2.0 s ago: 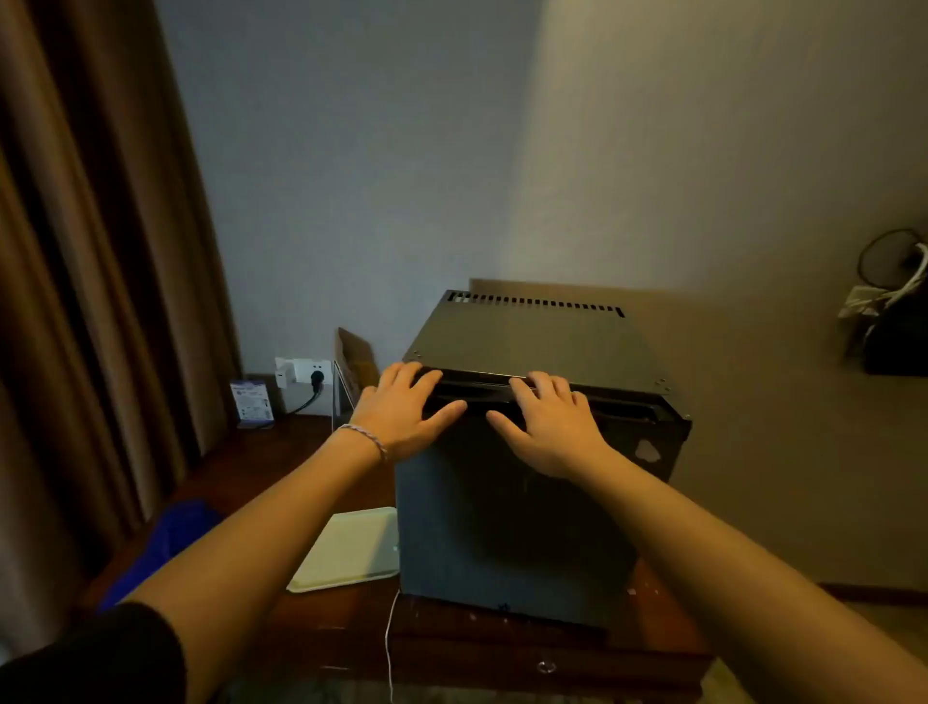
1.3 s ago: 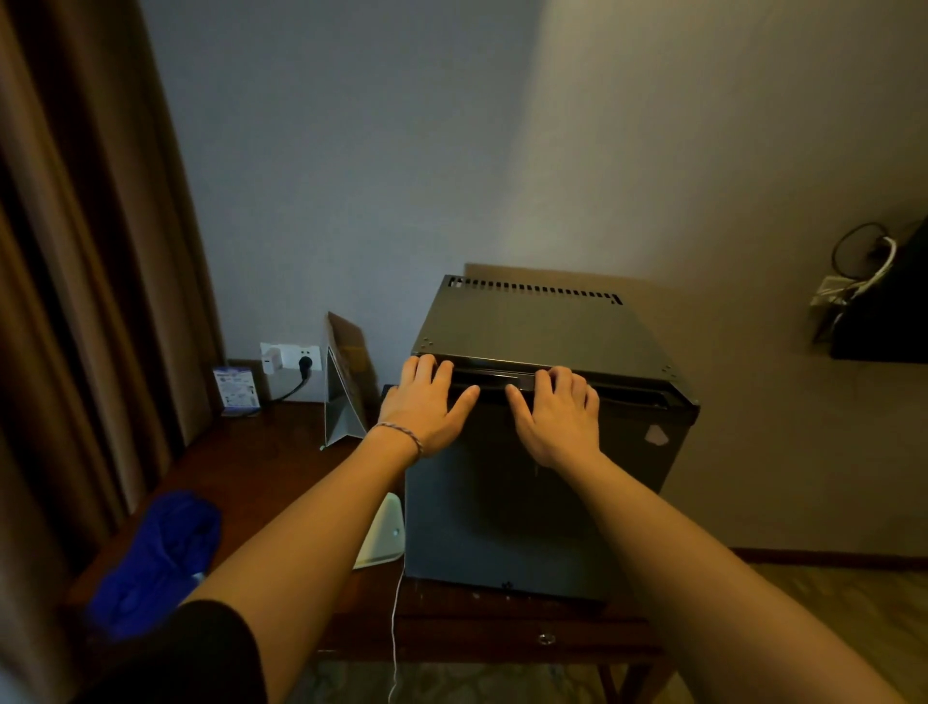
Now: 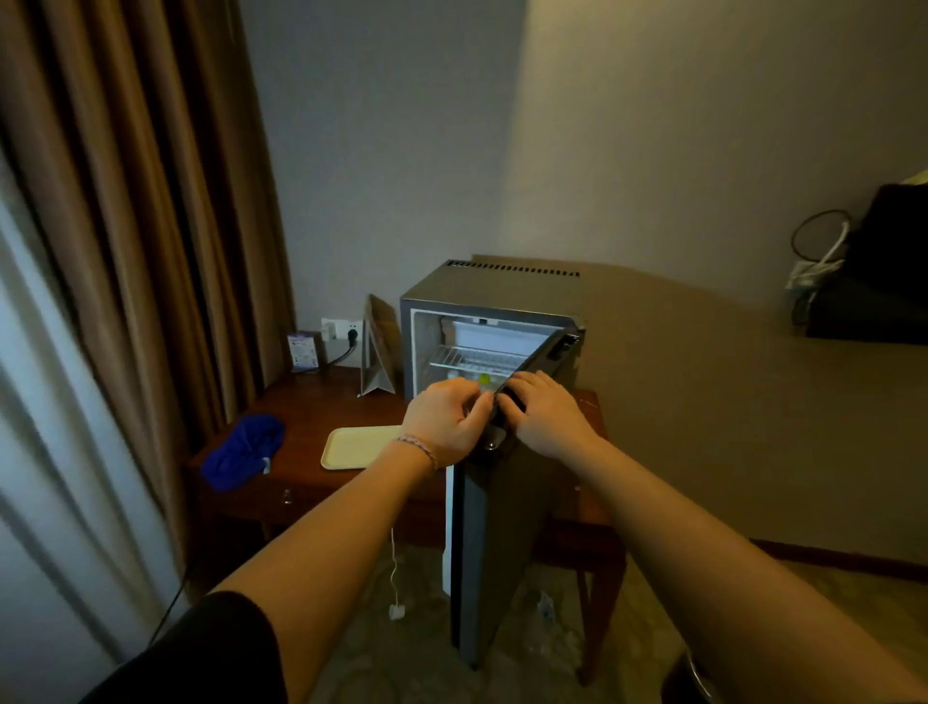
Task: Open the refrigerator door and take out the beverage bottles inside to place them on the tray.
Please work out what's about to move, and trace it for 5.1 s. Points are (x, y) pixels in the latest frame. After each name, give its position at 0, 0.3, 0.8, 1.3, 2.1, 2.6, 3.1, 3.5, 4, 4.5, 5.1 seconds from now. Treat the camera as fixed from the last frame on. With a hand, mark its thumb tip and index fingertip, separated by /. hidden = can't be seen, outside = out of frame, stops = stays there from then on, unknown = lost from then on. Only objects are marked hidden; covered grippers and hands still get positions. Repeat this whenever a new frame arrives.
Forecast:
mini fridge door: (508, 501) (527, 501) (595, 517) (617, 512) (655, 481) stops
clear water bottle with white cap: hidden hidden (448, 399) (448, 399) (448, 399) (448, 399) (448, 399) (449, 417) (444, 409) (396, 423) (335, 404)
water bottle with white and blue label: hidden hidden (506, 421) (506, 421) (506, 421) (506, 421) (503, 429) (501, 435) (490, 418) (440, 424) (376, 408)
left hand: (490, 391)/(472, 418) (524, 401)/(500, 423) (510, 434)/(491, 436) (481, 430)/(463, 428) (444, 404)/(436, 399) (468, 398)/(458, 387) (464, 403)/(458, 384) (467, 402)/(456, 393) (454, 395)/(448, 397) (405, 396)/(398, 396) (345, 379)/(340, 378)
right hand: (498, 392)/(506, 385) (535, 408)/(532, 402) (585, 439)/(610, 409) (560, 420)/(590, 392) (470, 416)/(486, 404) (486, 405)/(501, 393) (482, 404)/(495, 386) (492, 406)/(498, 406) (481, 388)/(487, 390) (431, 397)/(436, 395) (365, 383)/(369, 378)

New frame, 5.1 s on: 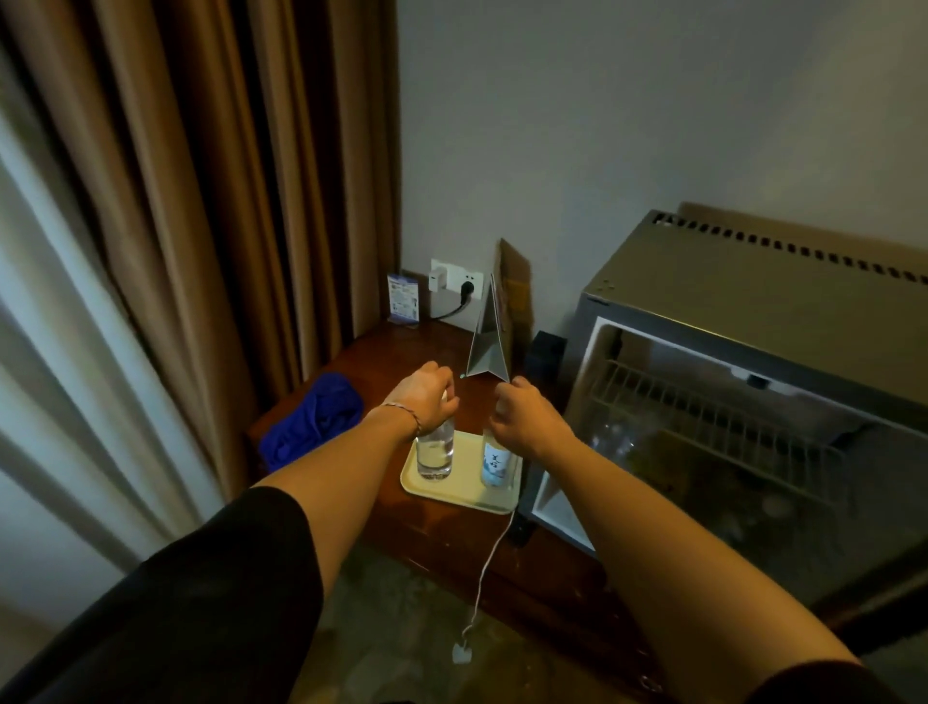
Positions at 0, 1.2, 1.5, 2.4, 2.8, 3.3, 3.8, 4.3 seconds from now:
clear water bottle with white cap: (435, 443) (431, 410) (430, 411) (431, 419) stops
water bottle with white and blue label: (496, 450) (460, 428) (459, 427) (461, 418) stops
left hand: (458, 398)/(450, 396) (448, 385)/(445, 382) (446, 390)/(442, 387) (454, 386)/(442, 374) (491, 456)/(479, 442) (643, 559)/(615, 527) (688, 521)/(664, 479) (709, 503)/(696, 444)
right hand: (489, 417)/(495, 406) (458, 399)/(462, 394) (456, 395)/(460, 389) (465, 405)/(481, 398) (504, 465)/(516, 467) (676, 563)/(695, 552) (731, 539)/(758, 530) (724, 508)/(755, 492)

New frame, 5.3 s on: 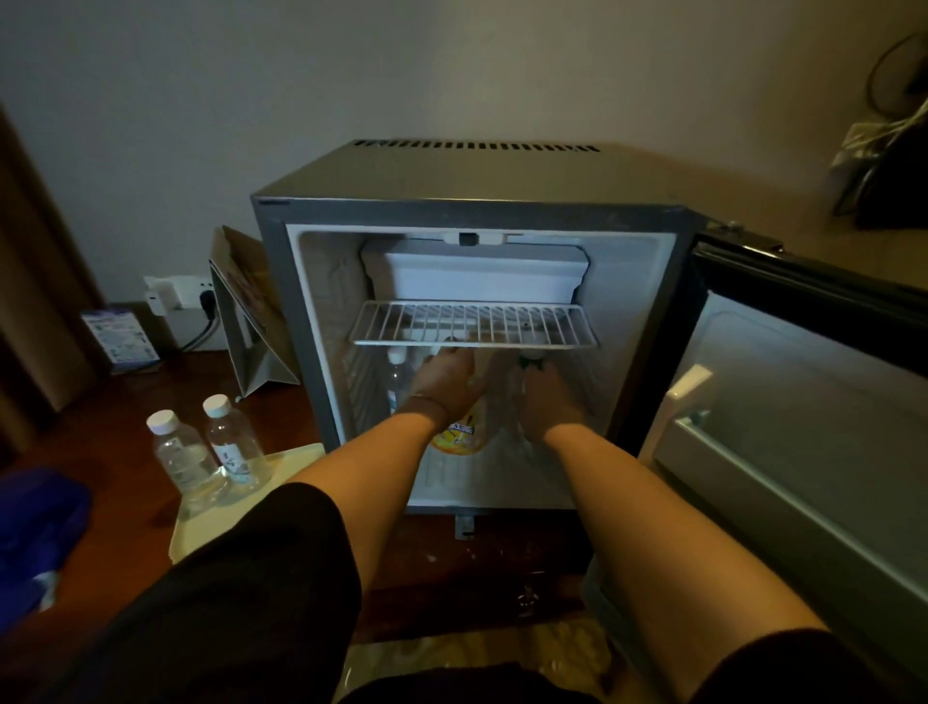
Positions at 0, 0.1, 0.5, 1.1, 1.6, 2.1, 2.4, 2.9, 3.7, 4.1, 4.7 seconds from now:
large yellow-capped drink bottle: (460, 414) (461, 415) (438, 467) (382, 476) (238, 574) (67, 570) (17, 542) (66, 510) (90, 492) (109, 486) (93, 487)
water bottle with white and blue label: (539, 414) (534, 412) (528, 433) (471, 464) (344, 525) (143, 502) (100, 498) (119, 471) (149, 463) (155, 456) (142, 430)
left hand: (483, 380)/(466, 377) (481, 383)/(465, 378) (467, 401)/(446, 400) (403, 413)/(378, 412) (242, 486)/(207, 492) (41, 488)/(1, 498) outside (38, 448)/(10, 454) (68, 417)/(51, 423) (68, 411)/(62, 425) (56, 414)/(32, 420)
right hand: (522, 388)/(523, 386) (519, 388)/(520, 388) (518, 405)/(522, 382) (454, 416)/(470, 408) (314, 479)/(336, 461) (101, 460)/(107, 433) (68, 452)/(84, 436) (86, 437)/(98, 425) (109, 428)/(115, 420) (120, 420)/(126, 413) (90, 423)/(111, 402)

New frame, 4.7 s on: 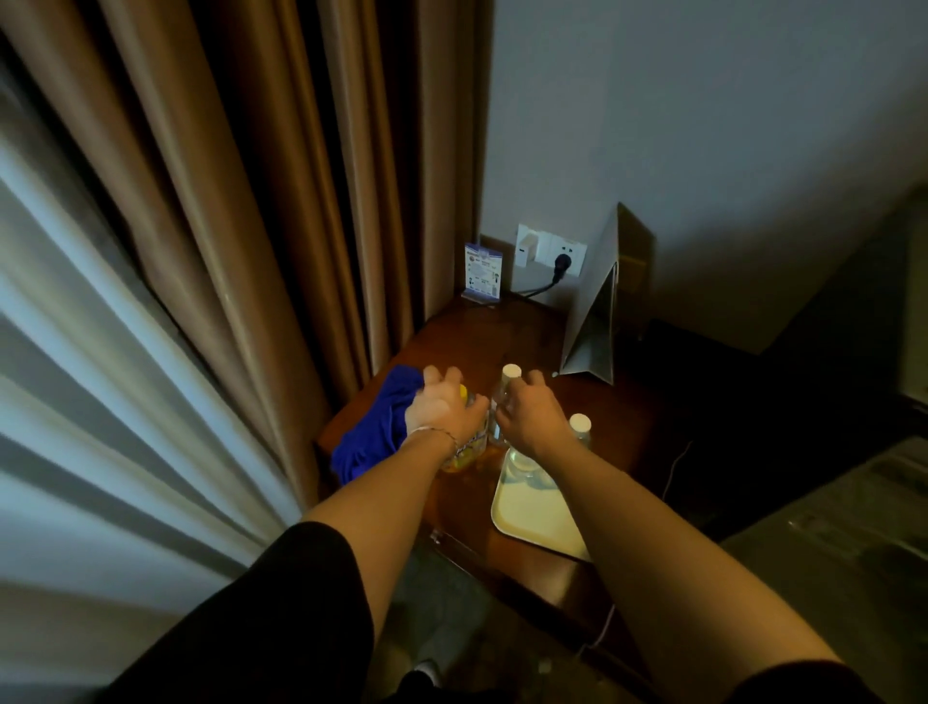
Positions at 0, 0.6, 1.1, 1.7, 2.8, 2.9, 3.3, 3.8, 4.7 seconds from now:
water bottle with white and blue label: (794, 520) (794, 520) (794, 520) (794, 520) (779, 533) (783, 539) (810, 587) (791, 646) (538, 520)
clear bottle with green neck band: outside outside outside outside outside outside outside (880, 660) (605, 524)
left hand: (480, 395)/(459, 384) (591, 506)/(561, 468) outside/(793, 639) (903, 649)/(848, 560) (841, 536)/(819, 485) (836, 530)/(824, 496) (851, 561)/(829, 537) (835, 621)/(796, 573) (562, 496)/(550, 479)
right hand: (494, 407)/(506, 388) (603, 527)/(617, 509) outside outside outside outside outside (882, 641)/(914, 629) (607, 510)/(634, 496)

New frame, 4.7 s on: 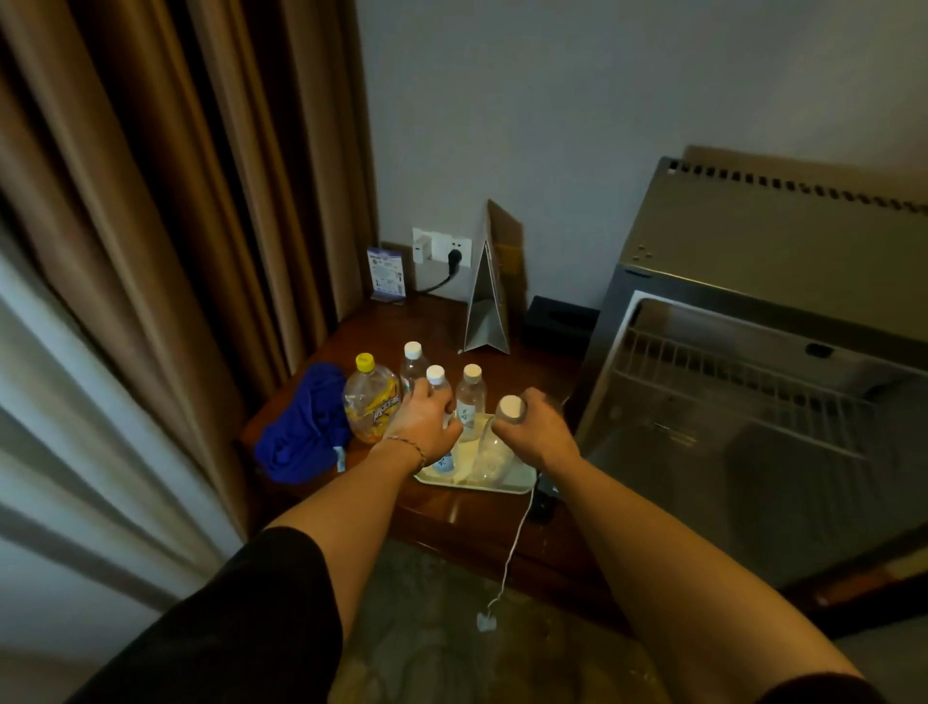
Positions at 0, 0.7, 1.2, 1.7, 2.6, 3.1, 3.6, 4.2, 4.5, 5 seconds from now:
clear bottle with green neck band: (497, 441) (472, 439) stops
small clear bottle with white cap: (672, 431) (672, 431) (672, 431) (672, 431) (672, 431) (672, 431) (660, 431) (648, 470) (645, 506) (639, 502)
left hand: (457, 419)/(447, 409) (451, 418)/(445, 405) (449, 409)/(440, 390) (464, 420)/(448, 383) (650, 504)/(624, 469) (646, 491)/(627, 460) (632, 485)/(617, 454) (632, 504)/(611, 468) (619, 529)/(599, 490) (576, 530)/(550, 488)
right hand: (490, 419)/(512, 409) (465, 420)/(482, 405) (467, 420)/(485, 400) (494, 437)/(511, 413) (679, 499)/(694, 471) (649, 479)/(662, 443) (656, 454)/(674, 421) (660, 491)/(669, 456) (666, 536)/(668, 499) (657, 534)/(656, 489)

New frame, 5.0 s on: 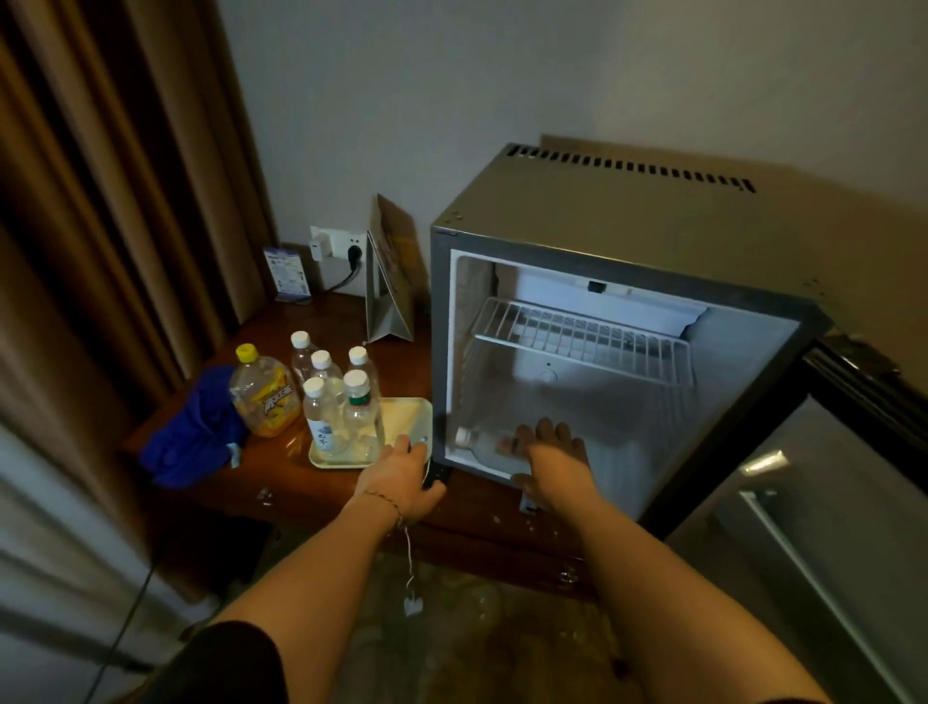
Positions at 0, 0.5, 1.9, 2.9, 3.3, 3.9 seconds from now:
small clear bottle with white cap: (500, 450) (402, 425) (402, 414) (394, 420) stops
left hand: (442, 481)/(422, 448) (342, 465)/(330, 431) (329, 487)/(319, 458) (335, 464)/(322, 433) (359, 487)/(347, 449) (351, 548)/(331, 492)
right hand: (516, 476)/(516, 438) (410, 453)/(429, 414) (384, 434)/(409, 411) (384, 444)/(418, 423) (409, 468)/(446, 437) (407, 527)/(438, 470)

